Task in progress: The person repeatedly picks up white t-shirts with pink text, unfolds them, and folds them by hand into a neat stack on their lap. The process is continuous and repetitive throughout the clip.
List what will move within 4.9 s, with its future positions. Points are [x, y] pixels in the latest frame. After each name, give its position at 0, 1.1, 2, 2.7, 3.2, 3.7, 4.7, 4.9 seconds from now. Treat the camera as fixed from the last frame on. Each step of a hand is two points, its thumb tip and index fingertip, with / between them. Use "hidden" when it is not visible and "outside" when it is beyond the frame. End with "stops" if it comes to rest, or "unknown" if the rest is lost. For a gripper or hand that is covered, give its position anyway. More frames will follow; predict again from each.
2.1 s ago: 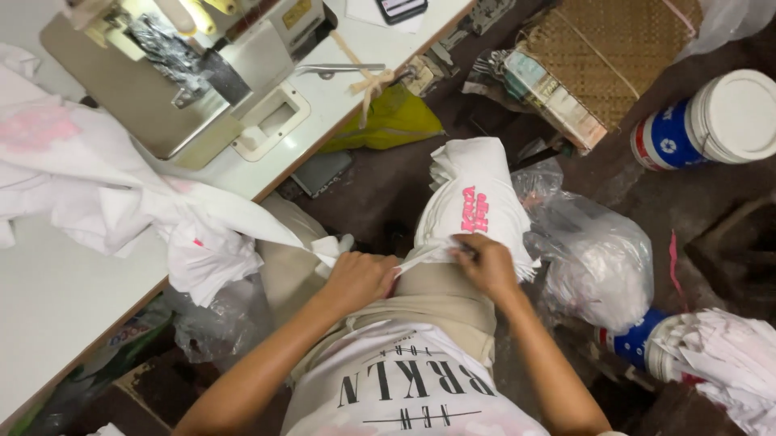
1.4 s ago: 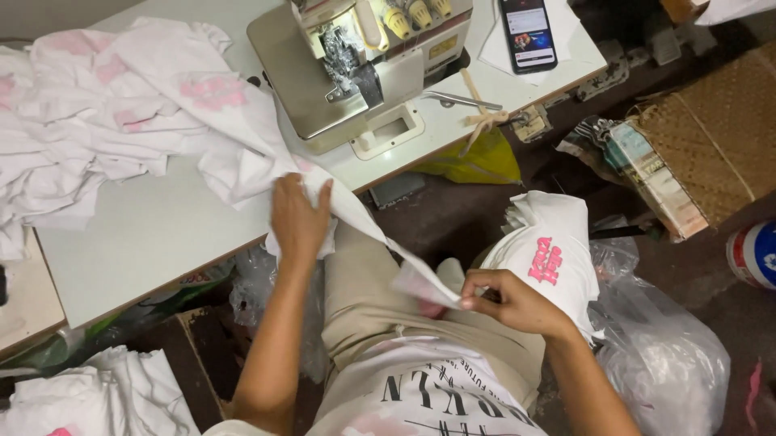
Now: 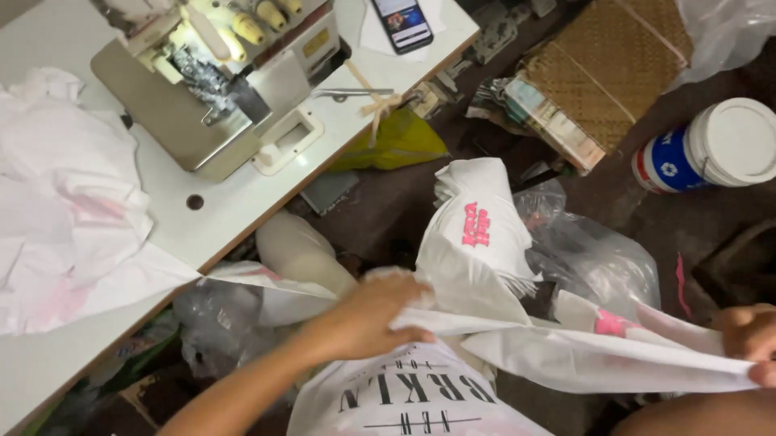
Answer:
small black thread snips: hidden [554, 292] [606, 320] [603, 272] [474, 272] [470, 307] [668, 221] [709, 218]
white t-shirt with pink text: [618, 345] [489, 219] [480, 221] [480, 221] hidden hidden hidden hidden
white t-shirt with pink text: [443, 309] [425, 247] [490, 275] [538, 180] [483, 204] stops
white t-shirt with pink text: hidden [284, 251] [319, 297] [401, 211] [380, 274] [406, 314] [569, 275] [549, 168]
white t-shirt with pink text: hidden hidden hidden [298, 261] [298, 261] [298, 261] [394, 263] [399, 196]
left hand: [425, 338]/[419, 320] [385, 282]/[384, 283] [328, 314]/[336, 303] [385, 250]/[383, 248] [399, 303]/[401, 304] [402, 314]/[403, 293] [346, 204]/[358, 199] [364, 183]/[375, 179]
right hand: [729, 369]/[739, 382] [548, 281]/[554, 284] [562, 338]/[562, 340] [578, 256]/[584, 248] [469, 267]/[469, 257] [447, 333]/[443, 327] [636, 226]/[634, 218] [661, 192]/[669, 200]

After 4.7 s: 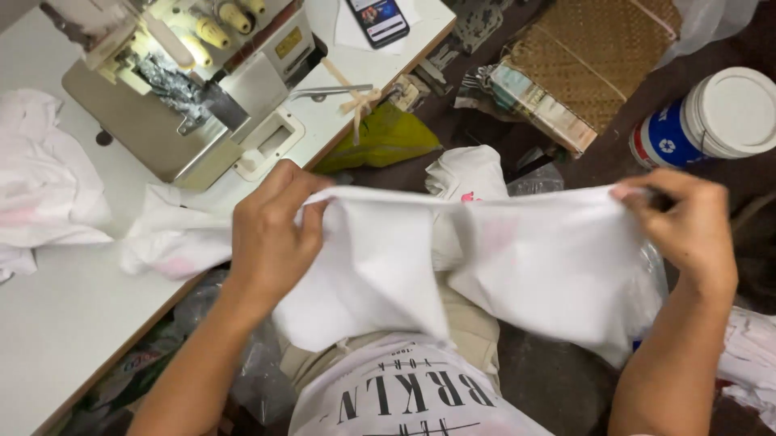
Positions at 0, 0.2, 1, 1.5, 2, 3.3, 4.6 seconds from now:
small black thread snips: [655, 197] [696, 191] [458, 257] [449, 286] [696, 180] [423, 285] [493, 253]
white t-shirt with pink text: [552, 260] [523, 151] [444, 215] [444, 215] [444, 215] hidden hidden
white t-shirt with pink text: [370, 260] [371, 191] [374, 266] [371, 298] [541, 221] [468, 209] hidden
white t-shirt with pink text: [176, 236] [176, 236] [176, 236] [176, 236] [313, 250] [362, 273] [434, 183]
white t-shirt with pink text: hidden hidden hidden hidden [160, 267] [160, 267] [361, 263]
left hand: [317, 203]/[329, 197] [335, 180]/[346, 175] [384, 294]/[384, 294] [332, 311]/[339, 281] [314, 203]/[334, 196] [386, 303]/[388, 308] [388, 287]/[382, 288]
right hand: [623, 204]/[621, 196] [646, 167]/[655, 175] [459, 255]/[454, 244] [434, 321]/[441, 314] [639, 162]/[658, 166] [408, 294]/[399, 275] [482, 250]/[485, 241]

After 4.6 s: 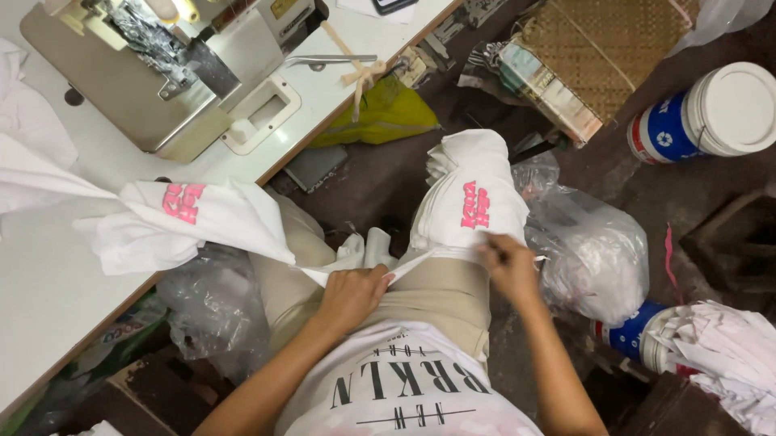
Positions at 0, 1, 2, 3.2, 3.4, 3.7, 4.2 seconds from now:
small black thread snips: [495, 249] [642, 191] [447, 256] [599, 241] [540, 266] [474, 251] [479, 306]
white t-shirt with pink text: [364, 257] [536, 251] [479, 221] [479, 221] hidden hidden hidden
white t-shirt with pink text: [194, 218] [347, 251] [360, 256] [521, 160] [472, 203] stops
white t-shirt with pink text: hidden [92, 213] [92, 213] [363, 213] [356, 254] [367, 257] [378, 320]
white t-shirt with pink text: hidden hidden hidden [205, 237] [205, 237] [205, 237] [218, 281]
left hand: [387, 281]/[380, 281] [325, 214]/[328, 205] [384, 280]/[378, 287] [364, 238]/[365, 235] [369, 270]/[367, 272] [380, 282]/[377, 284] [321, 331]/[328, 319]
right hand: [483, 247]/[487, 237] [603, 201]/[621, 208] [449, 252]/[446, 240] [586, 226]/[586, 224] [537, 258]/[543, 255] [469, 246]/[470, 237] [460, 339]/[458, 330]

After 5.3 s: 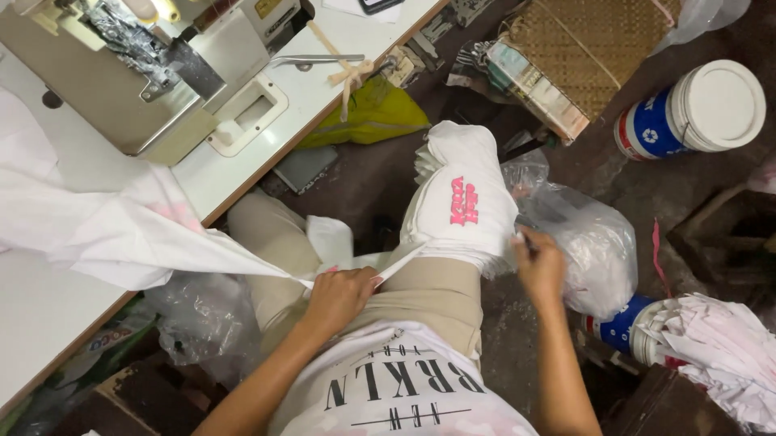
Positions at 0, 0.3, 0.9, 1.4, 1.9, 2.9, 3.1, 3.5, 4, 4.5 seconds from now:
small black thread snips: [527, 243] [439, 238] [478, 280] [565, 257] [640, 237] [428, 286] [629, 298] [706, 227] [540, 264] [423, 246]
white t-shirt with pink text: [339, 248] [351, 266] [341, 304] [568, 311] [522, 138] [464, 211] [464, 211] [464, 211] hidden hidden
white t-shirt with pink text: [145, 230] [145, 230] [125, 330] [326, 362] [351, 185] [367, 288] [475, 286] [544, 160] [458, 197] [458, 197]
white t-shirt with pink text: hidden hidden hidden [127, 231] [127, 231] [127, 231] [235, 302] [362, 173] [344, 247] [345, 260]
left hand: [375, 279]/[368, 286] [386, 286]/[385, 290] [199, 283]/[182, 267] [310, 315]/[313, 317] [391, 214]/[371, 224] [360, 307]/[365, 306] [253, 300]/[260, 291] [329, 203]/[317, 200] [364, 282]/[359, 286] [378, 294]/[374, 302]
right hand: [504, 244]/[512, 236] [423, 246]/[419, 236] [452, 316]/[456, 308] [654, 226]/[655, 217] [617, 210]/[625, 207] [415, 307]/[417, 299] [552, 303]/[555, 293] [654, 189]/[666, 183] [523, 251]/[530, 249] [413, 252]/[406, 232]

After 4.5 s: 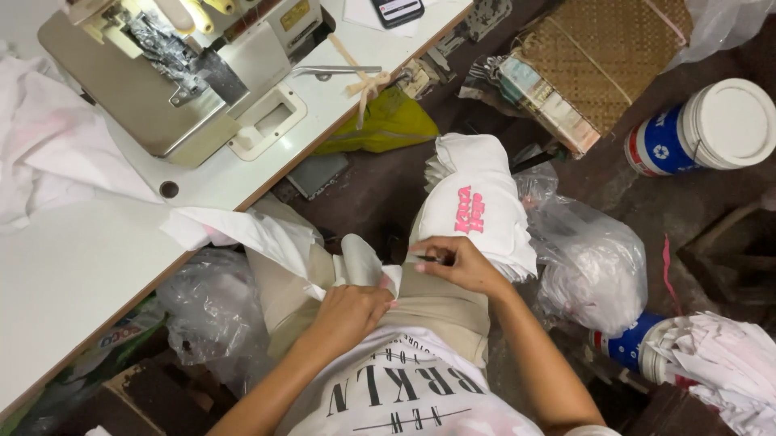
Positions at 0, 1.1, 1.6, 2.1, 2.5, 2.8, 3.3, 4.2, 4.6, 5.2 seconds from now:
small black thread snips: [434, 257] [651, 256] [604, 256] [474, 258] [466, 317] [617, 237] [593, 254] [428, 301] [623, 207] [540, 273]
white t-shirt with pink text: [364, 266] [520, 314] [522, 172] [469, 209] [469, 209] [469, 209] hidden hidden hidden hidden
white t-shirt with pink text: [242, 236] [358, 290] [373, 207] [351, 262] [376, 317] [491, 273] [512, 163] [459, 208] [459, 208] hidden
white t-shirt with pink text: hidden [226, 246] [226, 246] [226, 246] [226, 246] [309, 297] [356, 215] [338, 289] [480, 259] [472, 209]
white t-shirt with pink text: hidden hidden hidden hidden hidden [196, 242] [196, 242] [196, 242] [306, 277] [326, 244]
left hand: [389, 303]/[385, 311] [357, 256]/[359, 254] [375, 240]/[377, 236] [390, 288]/[385, 294] [366, 333]/[373, 329] [307, 251]/[308, 246] [369, 245]/[361, 245] [386, 316]/[386, 319] [297, 231]/[291, 231] [360, 274]/[361, 277]
right hand: [424, 262]/[418, 243] [611, 270]/[610, 271] [581, 234]/[591, 234] [465, 251]/[467, 240] [450, 343]/[440, 335] [574, 251]/[591, 250] [572, 237]/[581, 238] [413, 324]/[408, 312] [584, 210]/[592, 207] [528, 262]/[537, 258]

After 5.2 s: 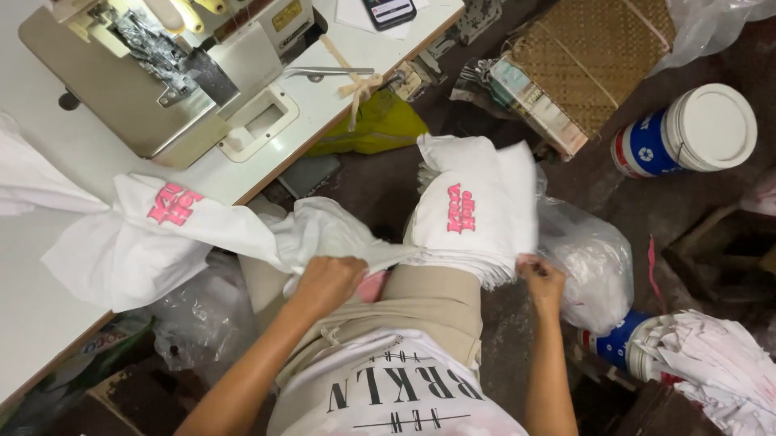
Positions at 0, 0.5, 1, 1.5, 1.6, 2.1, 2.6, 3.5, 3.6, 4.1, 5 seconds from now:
small black thread snips: [538, 269] [436, 253] [441, 309] [658, 218] [636, 228] [571, 260] [442, 252] [706, 247] [649, 250] [511, 250] [606, 243]
white t-shirt with pink text: [475, 203] [452, 220] [452, 220] [452, 220] [452, 220] hidden hidden hidden hidden hidden hidden
white t-shirt with pink text: [333, 236] [344, 276] [319, 358] [508, 289] [557, 249] [513, 177] [471, 231] [471, 231] [471, 231] hidden hidden
white t-shirt with pink text: [158, 230] [158, 230] [158, 230] [315, 306] [347, 274] [350, 207] [363, 267] [525, 181] [521, 163] [465, 204] [465, 204]
white t-shirt with pink text: hidden hidden [46, 349] [46, 349] [46, 349] [46, 349] [46, 349] [388, 214] [359, 208] [360, 271] [482, 282]
white t-shirt with pink text: hidden hidden hidden [0, 208] [0, 208] [0, 208] [0, 208] [121, 243] [139, 239] [165, 235] [311, 289]
left hand: [361, 269]/[362, 272] [386, 299]/[385, 303] [396, 339]/[397, 337] [312, 237]/[310, 235] [327, 203]/[324, 204] [375, 257]/[377, 254] [394, 292]/[390, 300] [358, 218]/[344, 215] [372, 229]/[362, 227] [384, 285]/[374, 292] [266, 246]/[284, 238]
right hand: [527, 258]/[535, 254] [428, 256]/[425, 249] [423, 352]/[405, 332] [591, 233]/[591, 218] [634, 183]/[632, 169] [547, 252]/[553, 237] [439, 251]/[436, 243] [646, 206]/[664, 208] [610, 220]/[627, 218] [492, 250]/[497, 240] [564, 261]/[574, 251]

